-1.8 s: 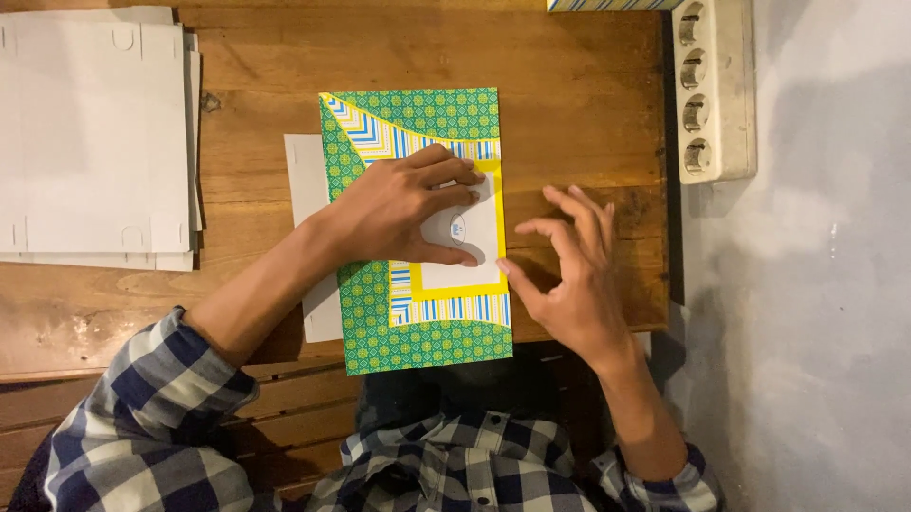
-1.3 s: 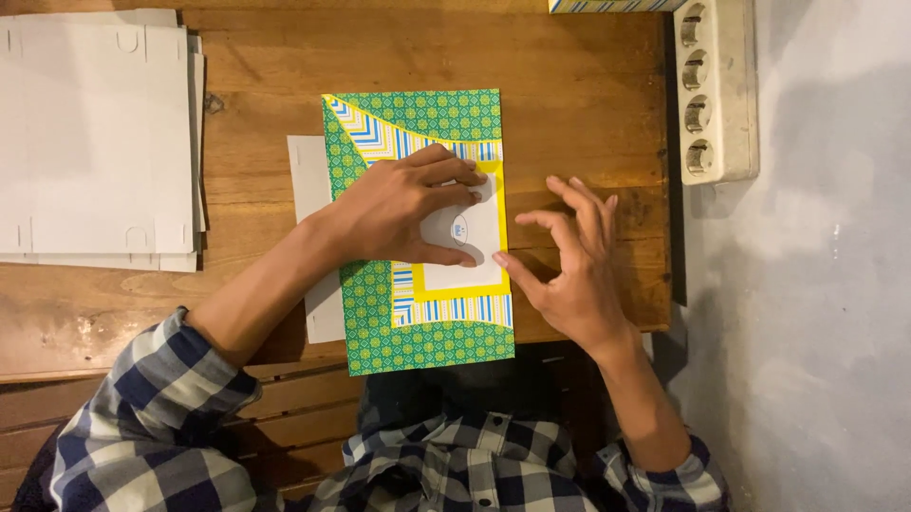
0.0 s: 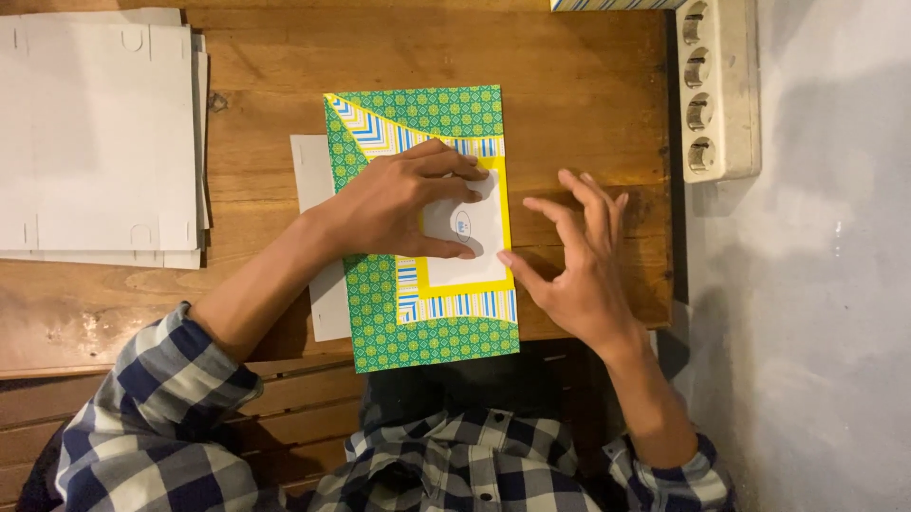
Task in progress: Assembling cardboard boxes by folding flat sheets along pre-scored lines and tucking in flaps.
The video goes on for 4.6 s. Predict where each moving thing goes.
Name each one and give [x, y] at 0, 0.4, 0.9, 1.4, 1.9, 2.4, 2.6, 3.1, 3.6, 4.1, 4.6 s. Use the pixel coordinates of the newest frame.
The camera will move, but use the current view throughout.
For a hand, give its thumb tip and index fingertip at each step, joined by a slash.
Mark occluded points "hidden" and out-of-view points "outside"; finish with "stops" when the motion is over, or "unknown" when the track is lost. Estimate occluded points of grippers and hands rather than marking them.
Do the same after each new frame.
green patterned cardboard box blank with white inside: [419, 229] [419, 224] [413, 227] [419, 226] [482, 208] [531, 195] [501, 200] [458, 208] [470, 200] [496, 199] [520, 193]
left hand: [471, 254]/[477, 200] [391, 133]/[455, 142] [217, 38]/[337, 40] [203, 42]/[334, 30] [184, 49]/[306, 12] [268, 42]/[355, 34] [339, 81]/[373, 63] [324, 229]/[262, 182] [344, 272]/[280, 235] [380, 293]/[360, 251] [499, 285]/[510, 249]
right hand: [501, 257]/[527, 206] [493, 152]/[514, 113] [403, 257]/[405, 211] [390, 360]/[373, 325] [636, 309]/[632, 301] [725, 278]/[713, 289] [675, 289]/[678, 297] [643, 287]/[645, 270] [411, 271]/[407, 215] [420, 274]/[411, 230] [449, 268]/[445, 220]

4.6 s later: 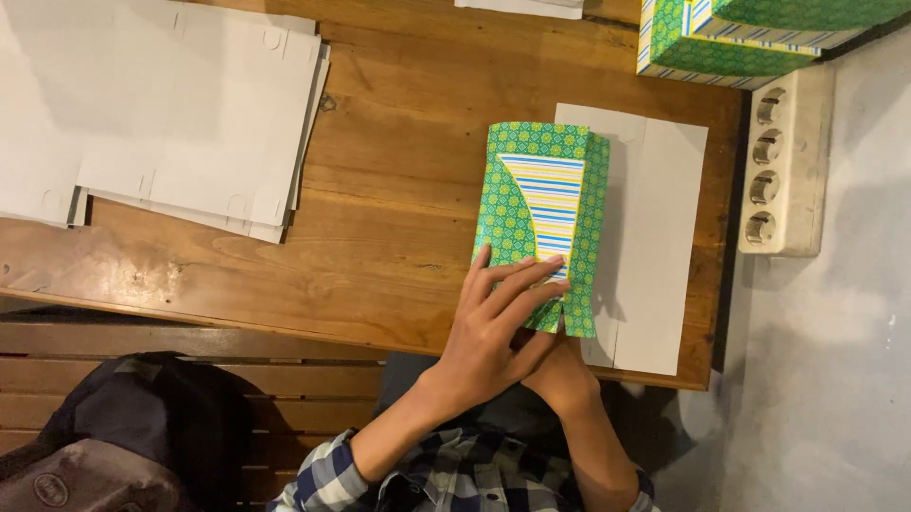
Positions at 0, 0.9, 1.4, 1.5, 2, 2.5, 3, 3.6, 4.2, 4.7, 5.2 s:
left hand: [548, 316]/[569, 284] [536, 285]/[520, 222] [507, 266]/[516, 231] [498, 257]/[505, 225] [497, 205]/[497, 166] [491, 154]/[485, 112] [484, 227]/[506, 111] [485, 284]/[520, 135] [491, 199]/[489, 90] [492, 170]/[485, 78] [491, 205]/[493, 94]
right hand: [500, 291]/[504, 246] [640, 276]/[642, 228] [629, 253]/[625, 207] [577, 232]/[564, 196] [516, 155]/[518, 102] stops

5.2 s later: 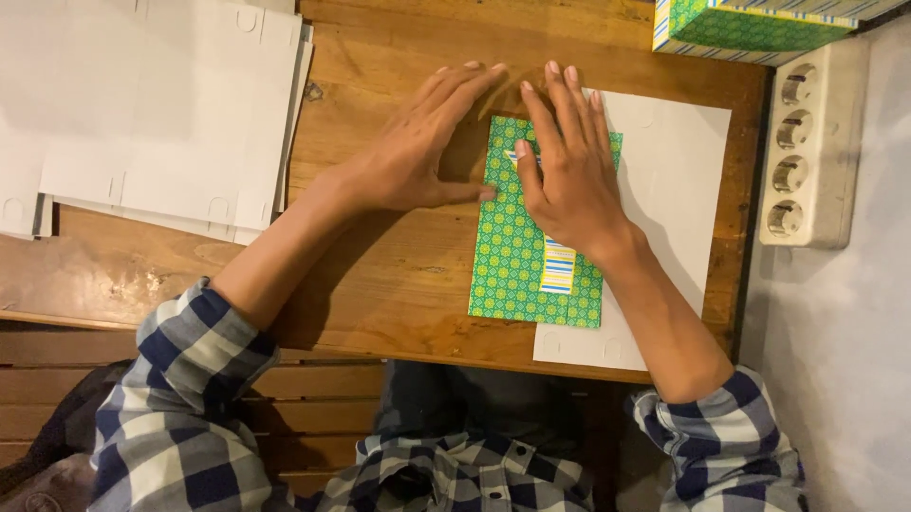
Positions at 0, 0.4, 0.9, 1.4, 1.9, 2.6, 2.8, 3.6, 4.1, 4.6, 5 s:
green patterned cardboard box blank with white inside: [584, 226] [582, 225] [581, 227] [582, 227] [583, 226] [584, 228] [585, 228] [611, 240] [603, 240] [597, 239] [615, 244]
left hand: [497, 196]/[498, 73] [494, 288]/[535, 134] [496, 142]/[488, 54] [497, 175]/[493, 61] [495, 250]/[515, 106] [502, 144]/[502, 56] [511, 156]/[504, 47] [577, 336]/[609, 195] [616, 346]/[657, 267] [608, 328]/[621, 287] [603, 311]/[648, 263]
right hand: [521, 141]/[524, 84] [520, 141]/[525, 83] [521, 141]/[525, 82] [521, 141]/[524, 84] [524, 141]/[526, 83] [522, 142]/[524, 85] [522, 141]/[527, 84] [675, 71]/[644, 49] [745, 54]/[696, 26] [722, 55]/[688, 33] [722, 57]/[686, 32]

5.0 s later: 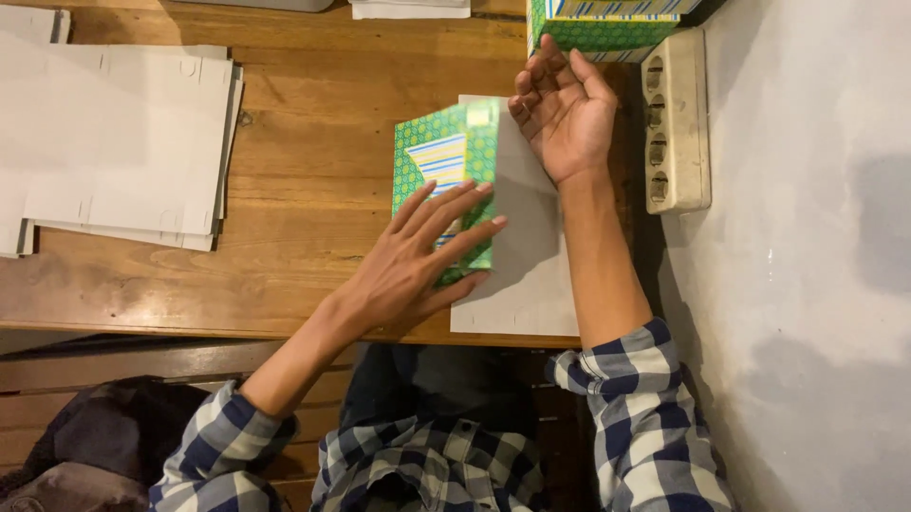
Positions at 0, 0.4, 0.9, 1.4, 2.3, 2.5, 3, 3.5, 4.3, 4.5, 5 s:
green patterned cardboard box blank with white inside: [481, 210] [459, 211] [430, 211] [420, 211] [421, 225] [411, 226] [418, 222] [414, 226] [387, 220] [390, 221] [408, 221]
left hand: [485, 271]/[504, 221] [377, 288]/[363, 204] [316, 238]/[294, 182] [339, 245]/[297, 176] [420, 312]/[407, 236] [476, 375]/[471, 274] [483, 354]/[468, 266] [483, 354]/[464, 269] [479, 342]/[463, 267] [477, 344]/[464, 260] [479, 350]/[470, 265]
right hand: [575, 56]/[544, 39] [567, 56]/[542, 40] [563, 57]/[542, 42] [554, 60]/[533, 49] [564, 293]/[563, 253] [560, 285]/[558, 248] [580, 280]/[587, 252] [573, 284]/[578, 253] [461, 295]/[460, 260] [438, 344]/[464, 262] [543, 345]/[578, 275]

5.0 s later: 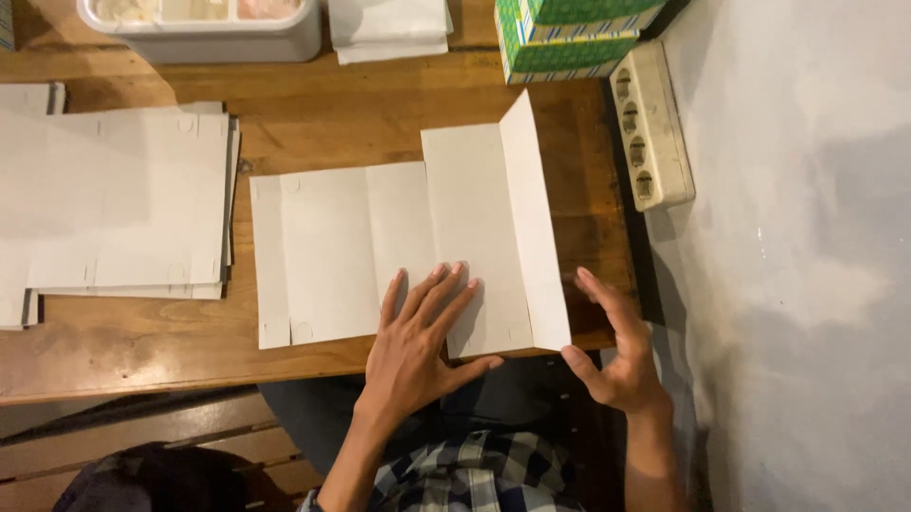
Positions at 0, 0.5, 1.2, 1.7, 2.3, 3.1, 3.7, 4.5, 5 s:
left hand: [498, 363]/[479, 280] [499, 363]/[479, 283] [473, 319]/[475, 263] [491, 286]/[490, 283] stops
right hand: [560, 349]/[583, 277] [560, 330]/[547, 325] [484, 294]/[486, 288] [552, 360]/[553, 368] [493, 354]/[494, 343] [474, 358]/[478, 332] [475, 346]/[478, 343] [452, 351]/[464, 327] [470, 343]/[459, 333]

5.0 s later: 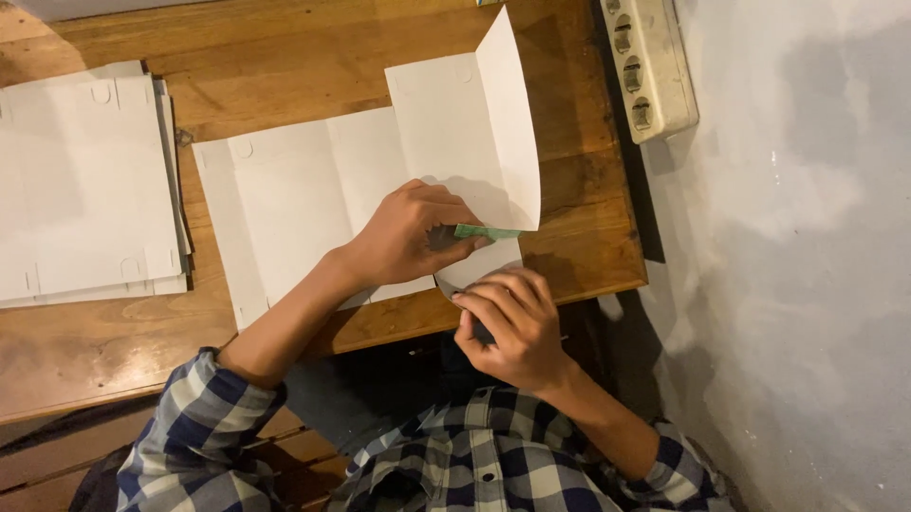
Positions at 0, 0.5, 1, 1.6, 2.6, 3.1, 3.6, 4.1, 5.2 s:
green patterned cardboard box blank with white inside: [382, 195] [382, 193] [383, 187] [389, 185] [394, 187] [391, 189] [391, 189] [393, 191] [402, 193]
left hand: [478, 242]/[481, 236] [479, 242]/[483, 236] [478, 237]/[480, 231] [500, 263]/[501, 240] [494, 248]/[515, 243] [507, 250]/[521, 245] [517, 255]/[525, 245] [517, 256]/[527, 249] [512, 269]/[525, 269]
right hand: [466, 309]/[453, 299] [462, 304]/[451, 299] [463, 291]/[451, 292] [554, 277]/[545, 264] [528, 280]/[539, 239] [533, 275]/[561, 243] [532, 275]/[529, 274] [533, 276]/[525, 275] [533, 282]/[533, 295]

